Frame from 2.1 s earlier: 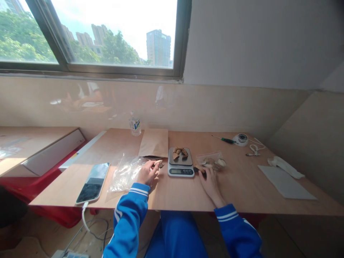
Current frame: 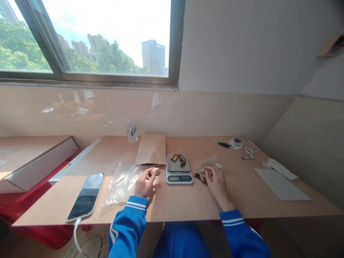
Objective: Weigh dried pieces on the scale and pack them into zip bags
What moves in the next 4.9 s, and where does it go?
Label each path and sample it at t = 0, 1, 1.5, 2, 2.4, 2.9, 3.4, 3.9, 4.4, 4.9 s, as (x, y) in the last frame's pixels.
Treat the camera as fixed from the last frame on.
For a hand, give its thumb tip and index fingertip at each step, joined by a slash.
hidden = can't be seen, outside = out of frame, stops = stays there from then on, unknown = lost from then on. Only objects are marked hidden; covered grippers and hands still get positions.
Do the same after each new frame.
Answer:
pale dried slices: (155, 172) (176, 164) stops
left hand: (155, 173)/(156, 170) (158, 177)/(162, 174) (153, 184)/(156, 182) (142, 190)/(135, 187) (144, 191)/(139, 188) (143, 192)/(140, 188) (142, 190)/(141, 187) (152, 169)/(152, 163) (155, 160)/(154, 159) (155, 160)/(152, 160)
right hand: (204, 173)/(203, 170) (208, 181)/(207, 177) (209, 180)/(207, 177) (210, 180)/(208, 175) (207, 181)/(206, 174) (198, 175)/(196, 174) (200, 176)/(197, 174) (202, 175)/(199, 172) stops

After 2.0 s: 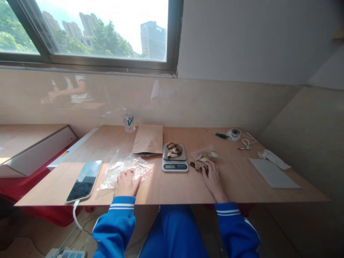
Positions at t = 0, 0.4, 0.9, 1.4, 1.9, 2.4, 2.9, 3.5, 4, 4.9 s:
round brown dried slice: hidden hidden hidden hidden hidden hidden hidden hidden (150, 149) (157, 158)
left hand: (138, 176)/(131, 173) (139, 177)/(135, 174) (138, 177)/(136, 174) (138, 176)/(137, 173) (148, 157)/(148, 151) (151, 149)/(151, 148) (152, 148)/(148, 149) (150, 151)/(148, 151) (150, 150)/(149, 150) (154, 154)/(158, 155)
right hand: (204, 168)/(203, 163) (201, 169)/(201, 163) (193, 163)/(191, 162) (195, 165)/(192, 162) (197, 164)/(194, 161) (197, 163)/(194, 161) (197, 164)/(194, 161) (198, 164)/(194, 161) (196, 164)/(194, 159) (172, 159)/(169, 157)

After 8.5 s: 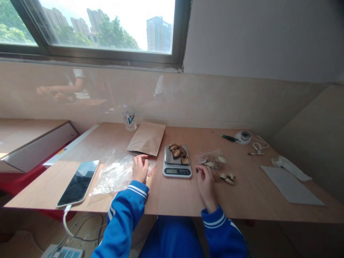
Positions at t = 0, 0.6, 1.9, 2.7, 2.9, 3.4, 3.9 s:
clear zip bag with red seal: hidden (141, 177) (142, 178) (144, 169) (144, 166) (152, 164) (150, 166)
left hand: (146, 160)/(147, 158) (145, 175)/(142, 176) (146, 158)/(147, 157) (145, 177)/(143, 179) (148, 175)/(146, 180) (160, 170)/(160, 172) (156, 169)/(158, 169)
right hand: (201, 171)/(196, 168) (200, 171)/(193, 171) (200, 172)/(194, 171) (198, 172)/(192, 173) (191, 175)/(186, 174) (161, 172)/(162, 171) (159, 169)/(158, 170)

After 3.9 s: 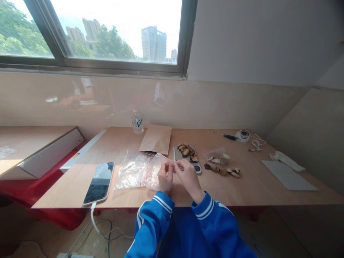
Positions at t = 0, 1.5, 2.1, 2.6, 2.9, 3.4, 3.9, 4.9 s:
clear zip bag with red seal: (164, 164) (173, 165) (174, 168) (175, 171) (175, 171) (175, 171) (174, 172) (173, 174)
bunch of brown dried slices: (185, 150) (185, 150) (185, 150) (185, 150) (184, 149) (190, 149) (174, 156) (172, 171)
dark curled dried slice: (194, 158) (192, 156) (193, 156) (174, 167) hidden hidden hidden hidden
round brown dried slice: (185, 153) (185, 153) (185, 153) (185, 153) (186, 152) (192, 149) (174, 156) hidden
left hand: (172, 165)/(173, 166) (167, 167)/(167, 174) (167, 166)/(167, 175) (168, 166)/(168, 174) (168, 165)/(169, 174) (168, 165)/(169, 173) (165, 165)/(168, 172) (163, 164)/(167, 171)
right hand: (175, 165)/(173, 166) (191, 148)/(191, 150) (192, 152)/(191, 151) (179, 158)/(174, 157) (184, 151)/(189, 145) (187, 149)/(187, 151) (171, 160)/(180, 165) (182, 146)/(183, 151)

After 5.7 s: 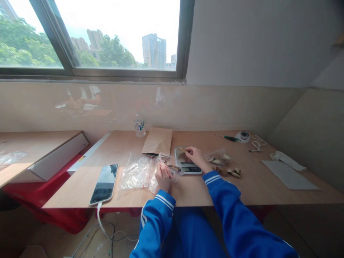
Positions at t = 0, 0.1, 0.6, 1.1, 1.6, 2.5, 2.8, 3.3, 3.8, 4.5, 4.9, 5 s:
clear zip bag with red seal: (171, 173) (172, 172) (171, 172) (170, 172) (171, 171) (188, 170) (185, 172) (184, 175) (185, 175) (189, 177) stops
bunch of brown dried slices: (173, 171) (173, 170) (172, 171) (171, 171) (172, 172) (188, 170) (185, 175) (184, 178) (184, 178) (191, 179) stops
broad tan dried slice: (182, 151) (181, 151) (182, 144) (179, 152) (169, 164) hidden hidden hidden hidden hidden hidden hidden
left hand: (162, 164)/(166, 171) (162, 163)/(165, 171) (163, 164)/(166, 170) (164, 164)/(167, 171) (161, 164)/(165, 172) (179, 164)/(183, 163) (176, 164)/(179, 162) (172, 164)/(174, 163) (172, 164)/(172, 164) (176, 165)/(176, 168) (173, 165)/(172, 166) (173, 165)/(171, 166)
right hand: (186, 152)/(185, 151) (184, 152)/(184, 153) (190, 144)/(187, 146) (188, 150)/(185, 148) (177, 171)/(178, 159) (198, 167)/(193, 159) (192, 172)/(192, 174) (196, 173)/(195, 175) (200, 167)/(197, 169) (204, 162)/(201, 164) (202, 166)/(199, 167) (204, 165)/(200, 168)

